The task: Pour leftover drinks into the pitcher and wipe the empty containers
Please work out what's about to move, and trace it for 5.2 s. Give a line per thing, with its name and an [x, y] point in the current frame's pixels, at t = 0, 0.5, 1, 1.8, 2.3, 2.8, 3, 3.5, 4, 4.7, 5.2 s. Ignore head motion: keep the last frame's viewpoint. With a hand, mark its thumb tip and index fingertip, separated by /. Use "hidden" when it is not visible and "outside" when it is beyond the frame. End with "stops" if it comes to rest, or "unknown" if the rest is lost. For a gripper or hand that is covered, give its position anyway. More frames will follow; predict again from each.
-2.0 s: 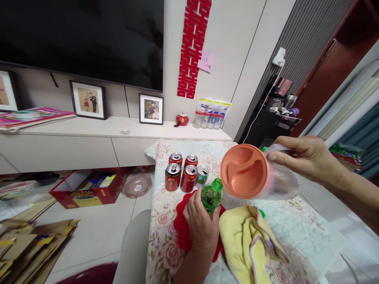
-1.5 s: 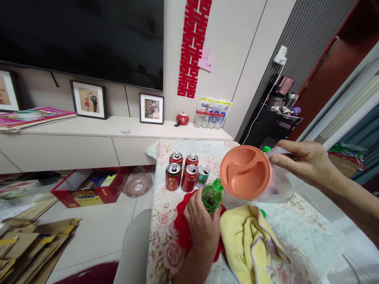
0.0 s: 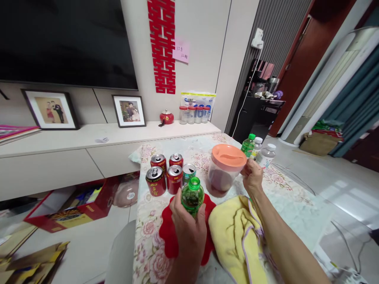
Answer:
green bottle cap: [252, 202] [252, 202] [254, 202] [219, 194] [185, 187] [190, 182] [192, 182] [189, 183] [189, 181] [190, 179] [188, 184]
right hand: [246, 157]/[243, 155] [253, 174]/[251, 173] [248, 197]/[249, 197] [221, 196]/[219, 185] [194, 185]/[185, 178] [189, 185]/[186, 182] [191, 186]/[187, 182] [194, 183]/[186, 188] [195, 187]/[186, 180] [196, 181]/[187, 177] [193, 186]/[185, 183]

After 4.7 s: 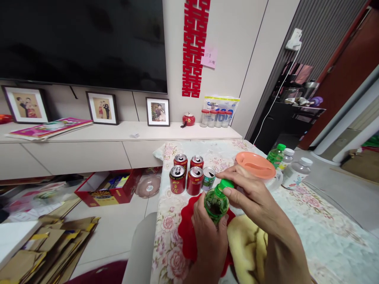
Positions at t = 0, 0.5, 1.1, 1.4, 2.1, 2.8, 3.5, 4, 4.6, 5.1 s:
green plastic bottle: [216, 204] [216, 205] [217, 205] [217, 205] [217, 205] [217, 204] [217, 205] [215, 205] [217, 208] [291, 237]
green bottle cap: [226, 185] [221, 189] [222, 187] [223, 188] [223, 188] [222, 189] [223, 188] [222, 189] [226, 190] [332, 201]
left hand: [218, 213]/[204, 196] [218, 213]/[204, 196] [218, 213]/[204, 196] [218, 213]/[205, 196] [219, 213]/[206, 196] [219, 213]/[206, 196] [219, 213]/[206, 196] [218, 210]/[203, 194] [221, 210]/[204, 194] [220, 221]/[209, 199]
right hand: [223, 187]/[214, 181] [219, 192]/[210, 186] [222, 191]/[210, 179] [223, 193]/[216, 168] [221, 191]/[214, 172] [225, 192]/[217, 167] [221, 191]/[212, 172] [218, 194]/[207, 182] [217, 197]/[217, 193] [302, 199]/[299, 194]

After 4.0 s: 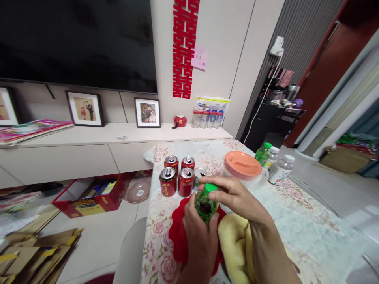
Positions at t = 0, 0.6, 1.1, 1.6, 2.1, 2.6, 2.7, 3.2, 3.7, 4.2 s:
green plastic bottle: [205, 205] [207, 208] [273, 230] [284, 185] [271, 166] stops
green bottle cap: [210, 189] [215, 189] [307, 193] [303, 167] [282, 152] stops
yellow cloth with purple trim: [237, 245] [237, 245] [237, 245] [237, 245] [237, 245] [237, 245] [237, 245] [256, 262] [211, 229] [222, 234]
left hand: [209, 209]/[194, 195] [211, 209]/[195, 195] [210, 221]/[199, 200] [215, 216]/[208, 201] [213, 217]/[207, 201] [208, 213]/[207, 198] [203, 210]/[203, 195] [174, 228]/[169, 209] [175, 232]/[171, 213] [175, 235]/[171, 211]
right hand: [207, 194]/[196, 182] [206, 196]/[207, 193] [282, 193]/[280, 188] [293, 165]/[294, 164] [274, 153]/[277, 149] [276, 180]/[273, 178] [265, 214]/[261, 204] [265, 243]/[261, 228] [200, 226]/[203, 192] [193, 247]/[181, 233]

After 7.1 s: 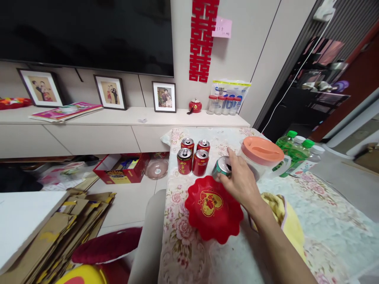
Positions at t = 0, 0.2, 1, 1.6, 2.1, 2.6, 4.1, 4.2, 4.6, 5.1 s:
clear pitcher with orange lid: [259, 157] [259, 157] [259, 157] [259, 157] [259, 157] [259, 165] hidden [255, 194] [250, 194] [245, 191]
yellow cloth with purple trim: [282, 221] [282, 221] [286, 221] [284, 215] [290, 238] stops
small teal can: [222, 168] [217, 193] [214, 198] [214, 198] [214, 198] [214, 198] [216, 196] stops
right hand: [220, 174]/[226, 150] [221, 197]/[219, 168] [253, 210]/[250, 203] [281, 223]/[277, 207] [287, 166]/[281, 165] [289, 160]/[287, 174] unknown

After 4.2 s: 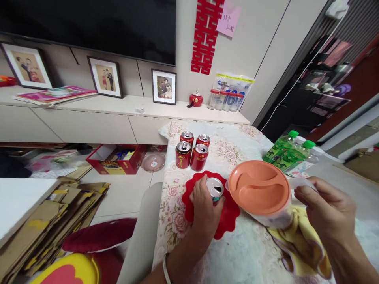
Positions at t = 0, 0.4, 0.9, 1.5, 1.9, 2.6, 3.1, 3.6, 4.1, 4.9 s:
clear pitcher with orange lid: [262, 193] [260, 193] [257, 190] [255, 190] [257, 188] [257, 185] stops
right hand: [295, 185]/[298, 193] [289, 184]/[295, 188] [279, 181]/[288, 188] [275, 181]/[285, 189] [275, 178]/[286, 186] [271, 173]/[282, 178] [272, 173]/[284, 179] [273, 173]/[283, 178] [272, 173]/[285, 181] [274, 173]/[288, 182]

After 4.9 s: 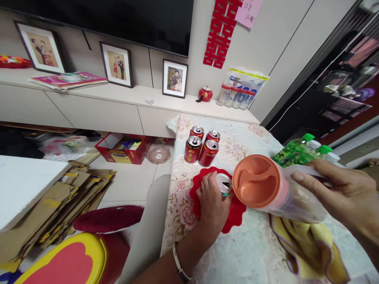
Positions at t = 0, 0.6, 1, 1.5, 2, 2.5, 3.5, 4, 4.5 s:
right hand: [294, 176]/[307, 187] [294, 173]/[309, 184] [294, 174]/[313, 187] [294, 173]/[311, 186] [295, 174]/[313, 187] [295, 174]/[314, 186] [295, 173]/[313, 185] [296, 173]/[315, 187] [295, 173]/[312, 185]

